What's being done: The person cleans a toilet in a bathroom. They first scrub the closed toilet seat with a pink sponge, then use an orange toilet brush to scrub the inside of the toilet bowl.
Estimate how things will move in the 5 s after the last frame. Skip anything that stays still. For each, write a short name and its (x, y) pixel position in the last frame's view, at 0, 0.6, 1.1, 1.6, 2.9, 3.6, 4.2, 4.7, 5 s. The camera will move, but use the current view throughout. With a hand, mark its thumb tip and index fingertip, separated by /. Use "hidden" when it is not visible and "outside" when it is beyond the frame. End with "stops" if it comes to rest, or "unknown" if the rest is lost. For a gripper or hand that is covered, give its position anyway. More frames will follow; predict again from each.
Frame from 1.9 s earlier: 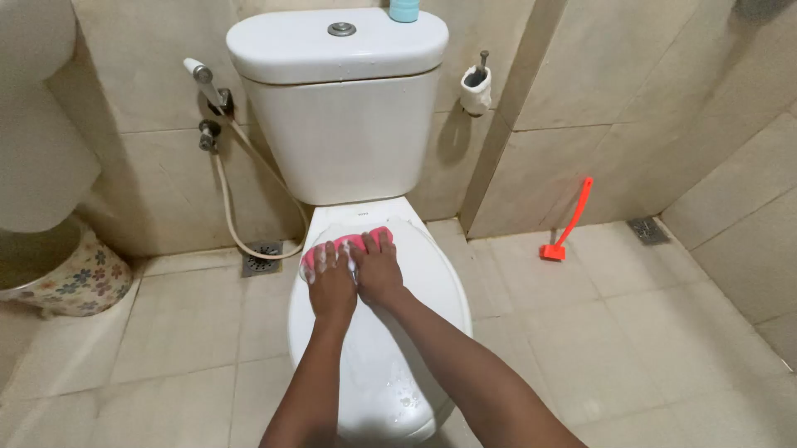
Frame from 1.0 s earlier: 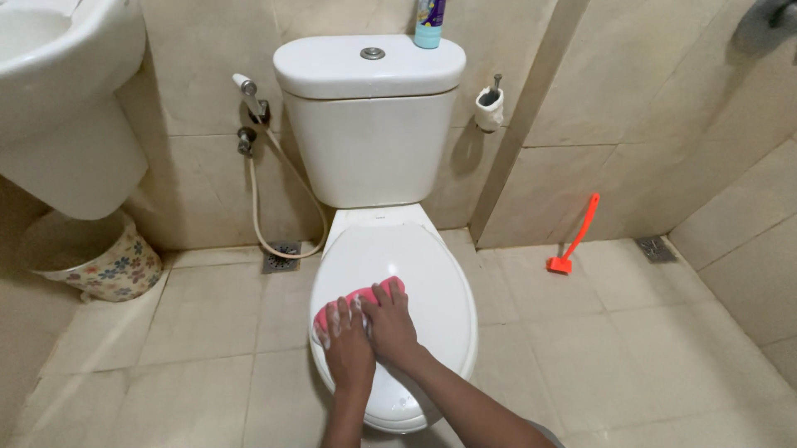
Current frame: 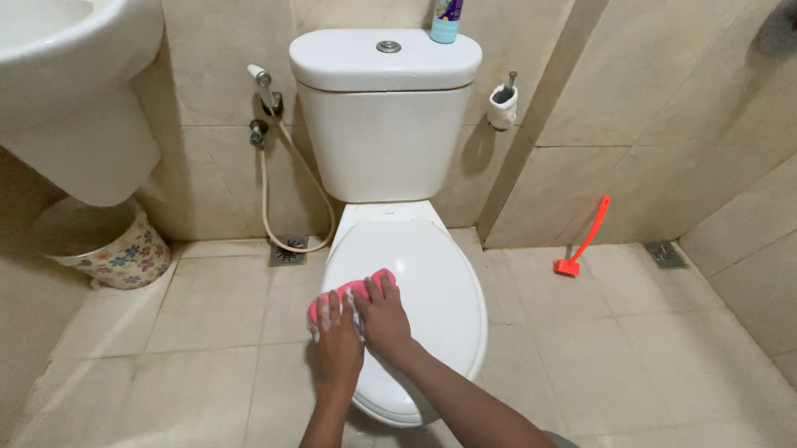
pink sponge: (352, 294) (381, 336) (385, 279) (382, 264) (439, 268) (444, 267) (448, 350) (436, 273) (434, 242)
left hand: (352, 321)/(345, 296) (379, 363)/(376, 334) (380, 300)/(379, 277) (374, 285)/(376, 261) (439, 281)/(434, 262) (438, 282)/(439, 261) (437, 380)/(443, 345) (432, 289)/(432, 269) (430, 256)/(429, 239)
right hand: (361, 315)/(355, 290) (395, 361)/(383, 336) (395, 298)/(388, 278) (392, 281)/(384, 265) (445, 288)/(447, 267) (454, 291)/(452, 268) (464, 380)/(455, 355) (450, 296)/(442, 275) (442, 259)/(440, 246)

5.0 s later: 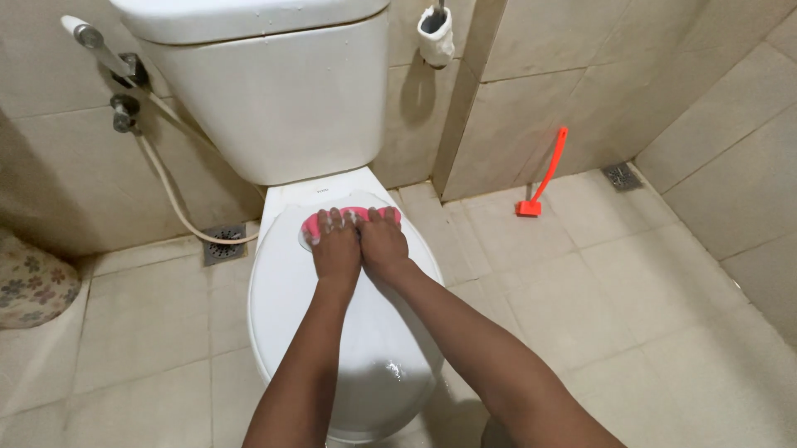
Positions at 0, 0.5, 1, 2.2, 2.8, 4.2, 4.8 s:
pink sponge: (351, 218) (348, 230) (362, 299) (347, 248) (353, 296) (370, 343) (361, 283)
left hand: (350, 234)/(347, 214) (347, 247)/(346, 226) (358, 325)/(358, 299) (348, 267)/(343, 243) (356, 321)/(351, 287) (364, 369)/(367, 334) (353, 304)/(359, 279)
right hand: (361, 237)/(357, 222) (366, 248)/(356, 231) (382, 327)/(370, 298) (359, 271)/(353, 244) (373, 322)/(361, 294) (393, 373)/(378, 346) (384, 309)/(370, 293)

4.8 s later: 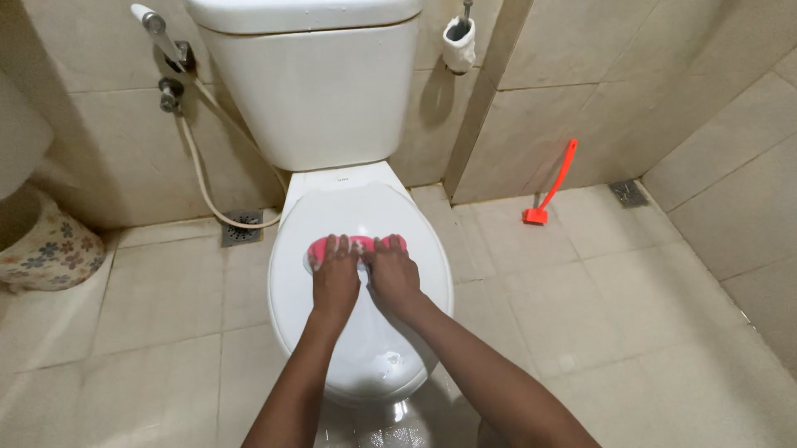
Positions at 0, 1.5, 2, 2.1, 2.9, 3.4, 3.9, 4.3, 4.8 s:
pink sponge: (357, 246) (323, 286) (321, 285) (335, 306) (435, 268) (431, 243) (437, 318) (425, 285) (405, 224)
left hand: (347, 266)/(356, 244) (322, 305)/(319, 286) (322, 305)/(316, 284) (337, 325)/(332, 304) (435, 287)/(431, 266) (433, 259)/(430, 239) (433, 342)/(433, 315) (422, 308)/(424, 283) (403, 237)/(403, 218)
right hand: (376, 271)/(364, 255) (338, 307)/(328, 286) (339, 310)/(329, 291) (351, 329)/(342, 302) (453, 296)/(442, 272) (445, 265)/(441, 252) (456, 346)/(448, 321) (447, 311)/(435, 292) (426, 245)/(413, 228)

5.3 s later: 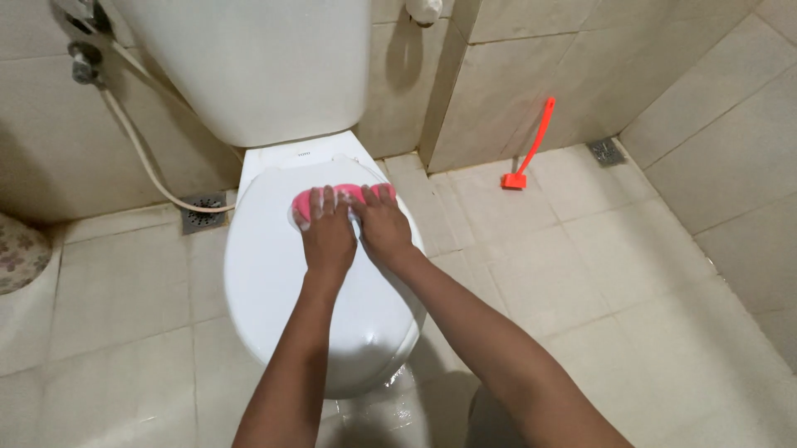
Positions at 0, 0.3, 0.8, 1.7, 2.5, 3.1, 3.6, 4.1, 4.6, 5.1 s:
pink sponge: (344, 198) (355, 255) (357, 328) (325, 221) (350, 253) (333, 186) (340, 221) (353, 281) (325, 278) (315, 190)
left hand: (346, 216)/(343, 197) (365, 279)/(351, 252) (371, 353)/(354, 323) (324, 238)/(322, 215) (352, 279)/(348, 249) (334, 201)/(329, 178) (328, 226)/(329, 219) (341, 292)/(343, 270) (319, 319)/(312, 279) (334, 293)/(311, 260)
right hand: (362, 214)/(350, 195) (377, 275)/(362, 253) (364, 357)/(362, 330) (341, 238)/(331, 216) (375, 279)/(357, 256) (350, 209)/(339, 183) (346, 222)/(349, 214) (368, 292)/(361, 274) (348, 306)/(326, 284) (343, 210)/(333, 191)

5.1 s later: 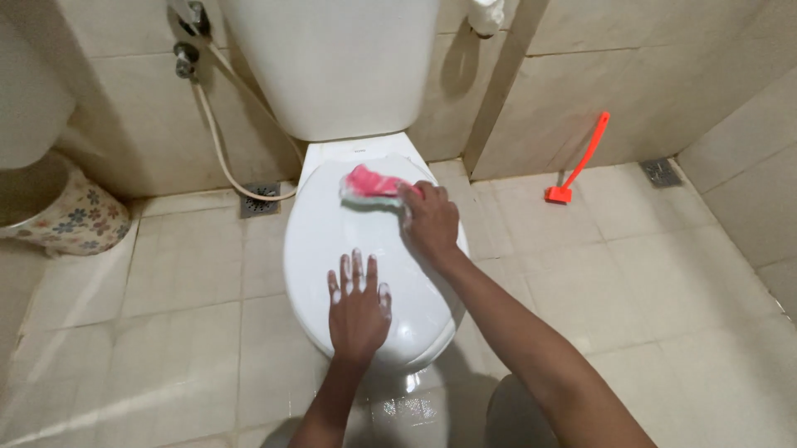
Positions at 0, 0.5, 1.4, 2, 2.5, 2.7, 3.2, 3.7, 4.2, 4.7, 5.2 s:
pink sponge: (377, 187) (350, 226) (426, 238) (437, 234) (479, 239) (466, 267) (458, 324) (548, 248) (619, 166) (680, 52) outside
left hand: (384, 287)/(365, 253) (389, 290)/(373, 259) (389, 288)/(366, 255) (389, 292)/(364, 260) (415, 273)/(409, 237) (473, 274)/(486, 212) (468, 329)/(482, 260) (626, 225)/(667, 143) (742, 92)/(791, 16) outside outside
right hand: (400, 209)/(394, 189) (368, 247)/(363, 228) (438, 278)/(436, 253) (459, 266)/(462, 240) (502, 267)/(511, 243) (506, 280)/(507, 252) (546, 352)/(533, 265) (755, 228)/(736, 153) outside outside outside

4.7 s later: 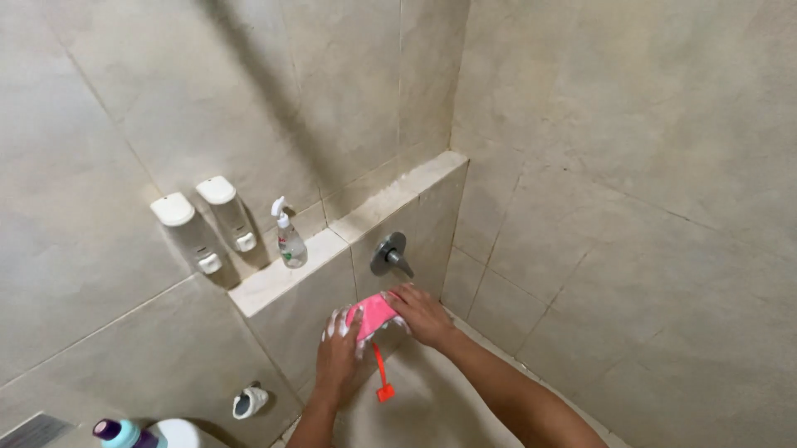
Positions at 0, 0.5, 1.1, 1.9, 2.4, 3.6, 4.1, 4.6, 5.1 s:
pink sponge: (374, 315) (348, 228) (355, 234) (347, 227) hidden hidden hidden hidden hidden
orange toilet brush: (381, 368) (381, 368) (381, 368) (381, 368) (381, 368) (427, 335) (423, 340) (410, 346) (407, 359)
left hand: (363, 342)/(358, 305) (341, 238)/(337, 211) (365, 239)/(343, 219) (438, 388)/(416, 380) (439, 364)/(419, 360) (430, 354)/(407, 356) (436, 355)/(417, 354) (425, 343)/(407, 340) (427, 352)/(411, 344)
right hand: (405, 319)/(385, 296) (375, 229)/(359, 194) (383, 232)/(372, 207) (457, 364)/(439, 349) (438, 360)/(421, 353) (440, 320)/(437, 317) (442, 346)/(428, 336) (423, 336)/(409, 325) (432, 349)/(428, 343)

